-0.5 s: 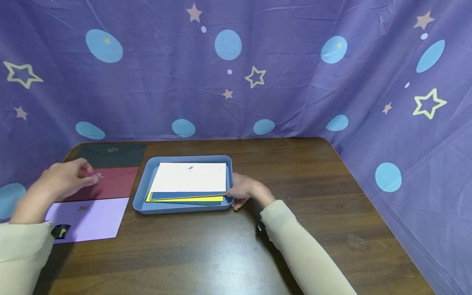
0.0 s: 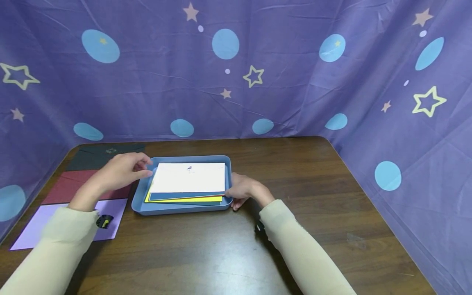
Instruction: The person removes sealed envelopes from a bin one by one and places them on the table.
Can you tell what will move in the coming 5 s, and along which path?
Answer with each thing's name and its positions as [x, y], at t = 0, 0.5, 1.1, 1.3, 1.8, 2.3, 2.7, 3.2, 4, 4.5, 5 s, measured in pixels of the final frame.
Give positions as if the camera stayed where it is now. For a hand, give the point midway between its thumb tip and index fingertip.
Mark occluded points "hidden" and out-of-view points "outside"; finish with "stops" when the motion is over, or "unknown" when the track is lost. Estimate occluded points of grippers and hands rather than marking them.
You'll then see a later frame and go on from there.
pale pink envelope: [189, 177] [189, 177] [189, 182] [188, 184] [186, 188] [185, 186] [185, 189] [184, 189] [180, 188] [172, 184] [153, 186]
left hand: [146, 169] [165, 174] [167, 179] [165, 183] [164, 184] [163, 180] [159, 184] [151, 188] [148, 185] [140, 179] [117, 177]

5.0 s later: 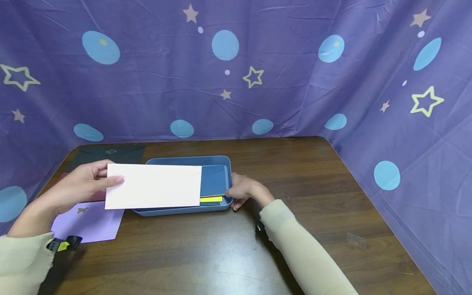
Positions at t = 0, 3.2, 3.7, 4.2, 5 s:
pale pink envelope: [153, 186] hidden hidden [42, 274] [42, 274]

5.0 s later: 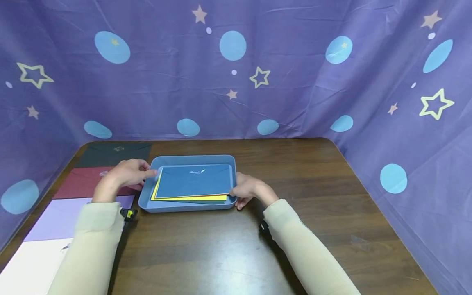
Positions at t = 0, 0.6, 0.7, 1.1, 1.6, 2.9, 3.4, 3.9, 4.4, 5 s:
blue envelope: [194, 180] [194, 180] [194, 180] [194, 180] [194, 180] [187, 187] [185, 189] [187, 188] [188, 186] [214, 163]
right hand: [225, 190] [225, 190] [225, 190] [226, 190] [212, 166] [202, 184] [204, 180] [212, 175] [217, 181] [236, 156]

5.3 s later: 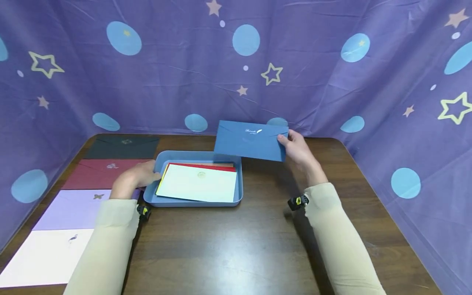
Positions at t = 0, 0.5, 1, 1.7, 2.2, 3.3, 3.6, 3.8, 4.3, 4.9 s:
blue envelope: [251, 141] [271, 144] [269, 151] [265, 148] [264, 148] [261, 148] stops
right hand: [272, 135] [289, 137] [288, 147] [285, 144] [286, 143] [286, 142] [287, 143] [282, 137] [240, 142] [222, 162]

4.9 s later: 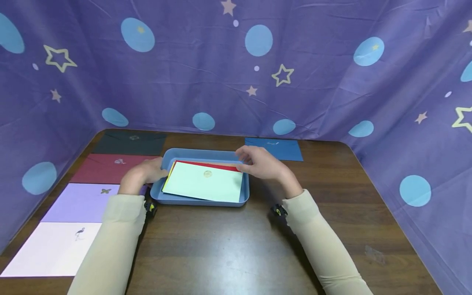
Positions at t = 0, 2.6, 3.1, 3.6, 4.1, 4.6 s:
mint green envelope: [204, 182] [202, 180] [220, 164] [254, 150] [280, 150] [286, 161]
right hand: [230, 161] [228, 174] [246, 156] [280, 143] [302, 144] [305, 154]

